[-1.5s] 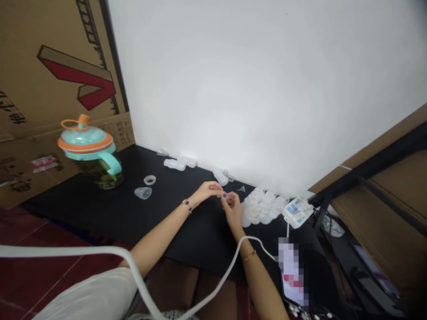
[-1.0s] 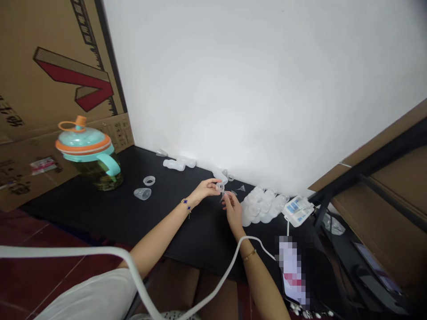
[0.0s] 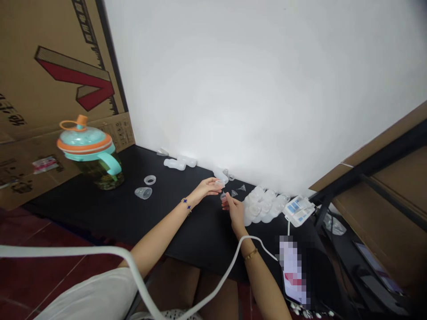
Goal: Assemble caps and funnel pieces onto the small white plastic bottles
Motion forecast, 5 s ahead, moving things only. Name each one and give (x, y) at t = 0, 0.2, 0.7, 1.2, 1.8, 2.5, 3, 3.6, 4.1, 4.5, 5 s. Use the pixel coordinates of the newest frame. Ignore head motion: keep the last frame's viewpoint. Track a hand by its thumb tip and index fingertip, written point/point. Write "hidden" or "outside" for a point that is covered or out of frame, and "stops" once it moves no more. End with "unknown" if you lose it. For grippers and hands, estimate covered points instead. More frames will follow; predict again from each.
translucent white ring cap: (221, 183) (221, 183) (221, 183) (223, 189) (224, 192) (224, 193) (224, 192) (225, 191) (225, 189) (223, 192) (223, 195)
left hand: (223, 187)/(221, 182) (221, 181)/(222, 182) (223, 189)/(221, 182) (224, 199)/(227, 188) (224, 201)/(228, 190) (226, 200)/(228, 191) (226, 200)/(227, 191) (228, 198)/(227, 191) (227, 189)/(227, 194) (225, 185)/(225, 198) (225, 185)/(222, 201)
right hand: (227, 193)/(221, 200) (226, 193)/(221, 201) (227, 192)/(221, 199) (227, 193)/(222, 199) (230, 192)/(224, 195) (230, 192)/(224, 194) (229, 192)/(224, 196) (230, 193)/(224, 195) (226, 194)/(222, 193) (227, 195)/(230, 191) (226, 195)/(225, 194)

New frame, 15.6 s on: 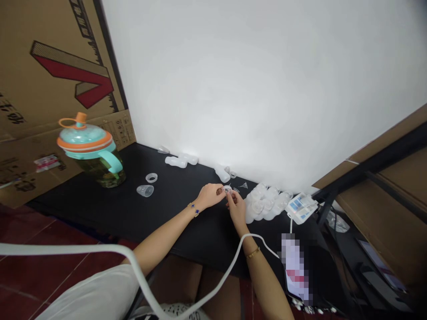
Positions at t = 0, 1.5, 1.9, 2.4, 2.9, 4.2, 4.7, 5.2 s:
right hand: (228, 192)/(226, 192) (228, 193)/(226, 197) (228, 193)/(226, 198) (228, 192)/(227, 199) (229, 192)/(227, 201) (230, 192)/(231, 191) stops

